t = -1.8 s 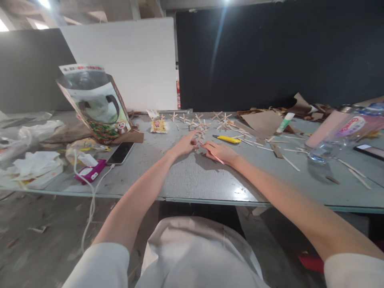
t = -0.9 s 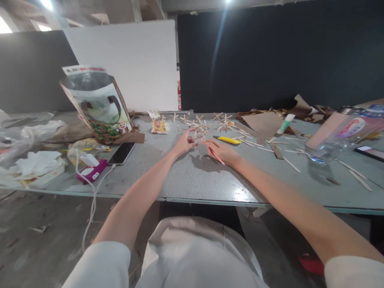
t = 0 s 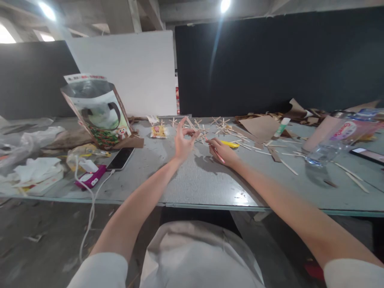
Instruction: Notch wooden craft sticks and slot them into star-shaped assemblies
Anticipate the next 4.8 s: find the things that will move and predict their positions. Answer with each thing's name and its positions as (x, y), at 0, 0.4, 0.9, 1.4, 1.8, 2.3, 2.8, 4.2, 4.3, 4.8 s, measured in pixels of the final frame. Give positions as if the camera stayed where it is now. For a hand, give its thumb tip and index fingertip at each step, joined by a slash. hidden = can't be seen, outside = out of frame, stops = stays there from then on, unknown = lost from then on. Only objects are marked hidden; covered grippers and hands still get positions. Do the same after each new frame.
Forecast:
yellow utility knife: (229, 145) (229, 145) (229, 145) (225, 142) (224, 134) (221, 130) (212, 135) (213, 138) (213, 138) (205, 145)
wooden craft stick: (199, 136) (199, 136) (200, 139) (199, 137) (193, 133) (193, 135) (197, 137) (197, 136) (195, 136) (190, 136)
left hand: (200, 131)/(187, 116) (203, 133)/(190, 116) (206, 137)/(196, 119) (205, 139)/(199, 120) (200, 135)/(190, 122) (198, 134)/(191, 131) (205, 137)/(196, 131) (205, 146)/(197, 128) (201, 143)/(194, 128) (198, 141)/(189, 129)
right hand: (209, 148)/(203, 142) (209, 148)/(203, 143) (214, 150)/(203, 147) (223, 142)/(226, 143) (224, 136)/(224, 137) (210, 136)/(215, 142) (202, 144)/(204, 145) unknown

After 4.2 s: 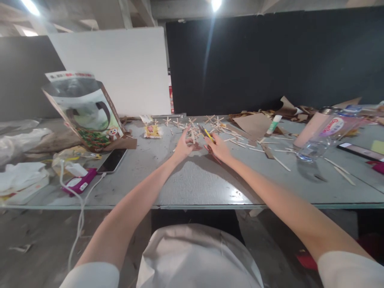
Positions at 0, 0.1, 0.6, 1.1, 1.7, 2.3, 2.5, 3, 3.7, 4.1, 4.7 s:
yellow utility knife: (207, 138) (207, 138) (199, 145) (199, 145) (198, 145) (201, 142) (210, 137) (199, 146) (194, 149) stops
wooden craft stick: (191, 136) (189, 136) (184, 136) (185, 137) (186, 136) (187, 137) (191, 146) (188, 150) stops
left hand: (199, 145)/(191, 127) (195, 143)/(188, 128) (192, 141)/(183, 129) (192, 144)/(186, 129) (192, 144)/(186, 129) (191, 145)/(186, 129) (194, 152)/(194, 139) (196, 157)/(191, 149) (194, 158)/(189, 154) stops

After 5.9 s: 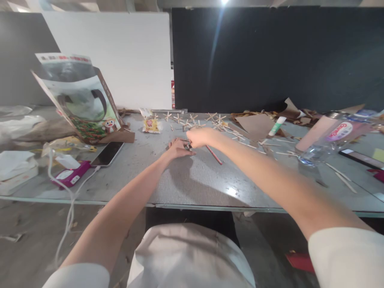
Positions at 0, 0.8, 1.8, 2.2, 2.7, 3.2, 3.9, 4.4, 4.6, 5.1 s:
yellow utility knife: (190, 146) (186, 144) (199, 154) (199, 154) (200, 154) (200, 153) (194, 136) (195, 137) (195, 139) (195, 140)
left hand: (195, 155)/(190, 150) (194, 155)/(188, 151) (191, 158)/(188, 157) (191, 158)/(188, 157) (191, 158)/(188, 157) (183, 141)/(187, 141) (186, 138)/(185, 125) (187, 138)/(187, 127) (187, 141)/(188, 130) (187, 144)/(188, 133)
right hand: (194, 147)/(193, 144) (189, 148)/(191, 145) (202, 156)/(205, 155) (201, 154)/(208, 151) (201, 155)/(209, 153) (201, 154)/(208, 155) (193, 131)/(195, 144) (194, 137)/(191, 139) (194, 138)/(192, 142) (194, 141)/(191, 145)

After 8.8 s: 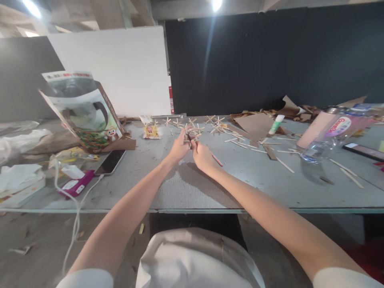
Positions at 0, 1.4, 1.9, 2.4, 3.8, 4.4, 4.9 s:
yellow utility knife: (193, 143) (191, 142) (191, 144) (193, 151) (213, 135) stops
left hand: (188, 145)/(192, 127) (186, 143)/(192, 130) (187, 144)/(191, 129) (186, 150)/(193, 135) (199, 136)/(204, 127) (196, 133)/(201, 124) (195, 133)/(200, 127)
right hand: (191, 141)/(190, 148) (190, 138)/(186, 149) (188, 137)/(186, 152) (188, 138)/(192, 154) (209, 129)/(211, 134) (209, 133)/(205, 134) (209, 136)/(206, 130)

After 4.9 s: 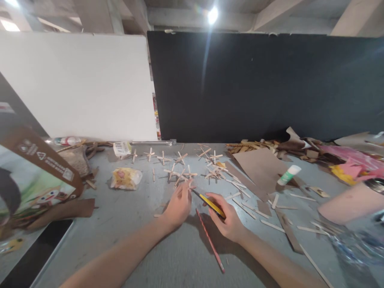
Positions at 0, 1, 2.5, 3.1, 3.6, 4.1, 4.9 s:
yellow utility knife: (211, 206) (210, 204) (201, 198) (207, 201) (202, 202) (208, 210) (204, 231)
wooden craft stick: (191, 186) (191, 185) (188, 183) (189, 183) (191, 184) (189, 187) (187, 205)
left hand: (188, 191)/(194, 182) (191, 192)/(192, 179) (191, 191)/(193, 182) (193, 193)/(194, 182) (192, 193)/(194, 182) (189, 200)/(192, 183) (192, 219)/(192, 204)
right hand: (209, 208)/(204, 196) (213, 208)/(203, 196) (206, 209)/(195, 197) (208, 202)/(199, 197) (207, 211)/(197, 199) (211, 215)/(200, 204) (206, 237)/(197, 227)

